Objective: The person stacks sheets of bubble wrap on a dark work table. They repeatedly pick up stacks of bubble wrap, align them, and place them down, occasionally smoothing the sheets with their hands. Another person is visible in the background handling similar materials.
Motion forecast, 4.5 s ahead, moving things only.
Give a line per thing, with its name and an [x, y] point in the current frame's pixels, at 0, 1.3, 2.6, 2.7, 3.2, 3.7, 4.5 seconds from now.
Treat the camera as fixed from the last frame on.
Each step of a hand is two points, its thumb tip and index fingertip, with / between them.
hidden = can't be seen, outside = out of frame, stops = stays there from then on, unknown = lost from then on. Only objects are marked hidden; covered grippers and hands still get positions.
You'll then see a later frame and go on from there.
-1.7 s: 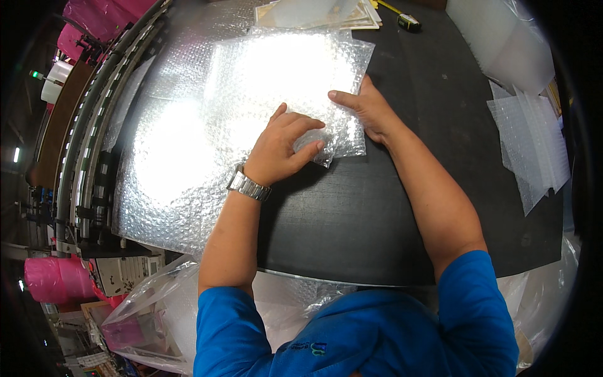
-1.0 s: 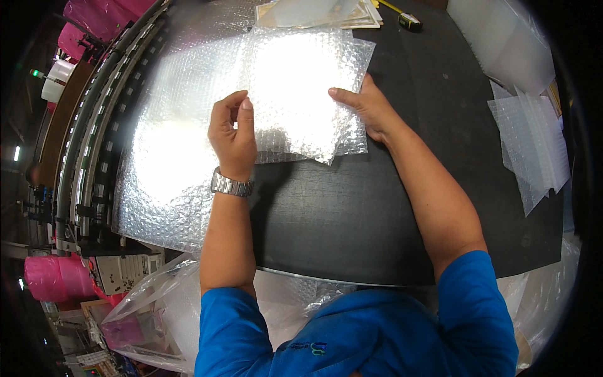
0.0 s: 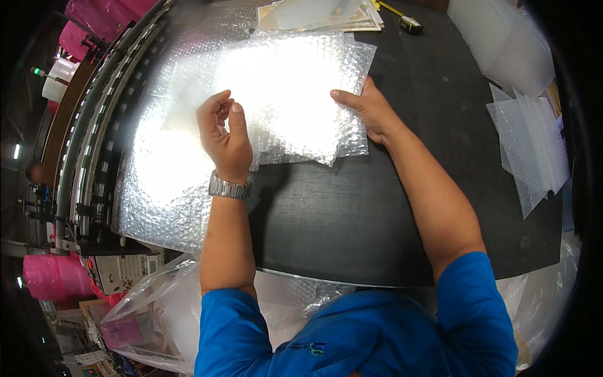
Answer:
left hand: [235, 106]/[227, 93] [247, 104]/[217, 87] [254, 118]/[237, 96] [247, 120]/[236, 95] [233, 120]/[235, 98] [237, 125]/[238, 100] [248, 125]/[256, 97]

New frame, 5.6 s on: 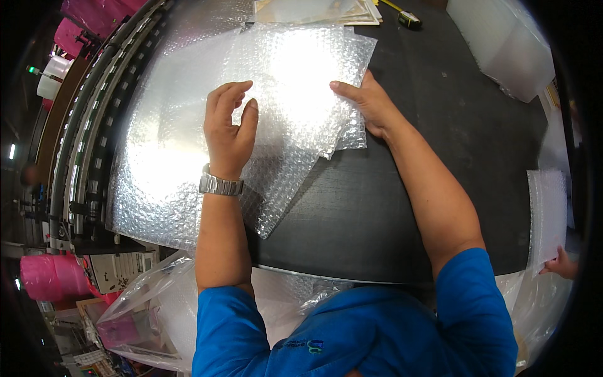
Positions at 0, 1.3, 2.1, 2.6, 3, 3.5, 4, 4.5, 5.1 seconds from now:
stack of bubble wrap sheets: [294, 102] [293, 101] [349, 110] [422, 110] [475, 86] [442, 111] [437, 118] [449, 130] [411, 159]
single bubble wrap sheet: hidden hidden hidden hidden hidden hidden [373, 194] [248, 160] [190, 147]
left hand: [254, 103]/[252, 85] [219, 107]/[213, 93] [342, 142]/[317, 102] [346, 155]/[344, 130] [302, 200]/[267, 82] [338, 172]/[323, 130] [361, 232]/[367, 226] [257, 229]/[256, 211] [405, 238]/[388, 200]
right hand: [331, 85]/[342, 69] [330, 84]/[340, 69] [397, 91]/[406, 71] [475, 129]/[468, 100] [524, 161]/[523, 105] [493, 174]/[489, 125] [485, 157]/[468, 137] [494, 167]/[482, 148] [483, 178]/[462, 155]

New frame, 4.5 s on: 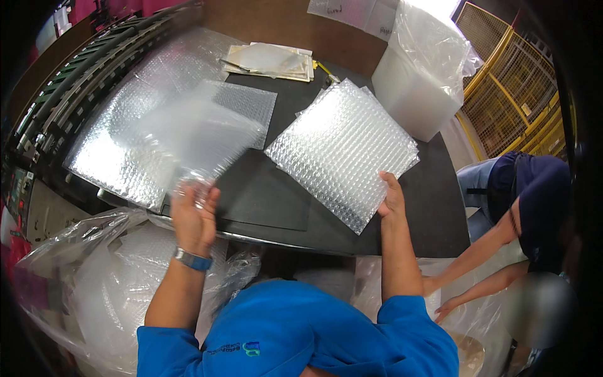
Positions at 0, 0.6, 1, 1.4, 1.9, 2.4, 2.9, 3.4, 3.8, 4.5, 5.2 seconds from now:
stack of bubble wrap sheets: [344, 151] [308, 157] [323, 177] [308, 207] [313, 122] [312, 145] [317, 150] [307, 163] [294, 178] [315, 165] [312, 141]
single bubble wrap sheet: [198, 139] [169, 114] hidden hidden hidden hidden hidden hidden hidden hidden hidden
left hand: [192, 184]/[194, 174] [302, 209]/[290, 186] [239, 167]/[213, 155] [236, 148]/[268, 153] [131, 140]/[190, 71] [253, 193]/[236, 129] [253, 201]/[255, 144] [242, 194]/[231, 153] [247, 169]/[231, 142] [244, 201]/[247, 182] [275, 197]/[247, 88]
right hand: [380, 173]/[373, 165] [366, 171]/[351, 164] [372, 191]/[370, 171] [369, 227]/[361, 194] [389, 166]/[413, 119] [362, 193]/[368, 151] [383, 183]/[379, 144] [390, 201]/[379, 156] [358, 191]/[356, 154] [359, 203]/[368, 165] [368, 171]/[360, 96]

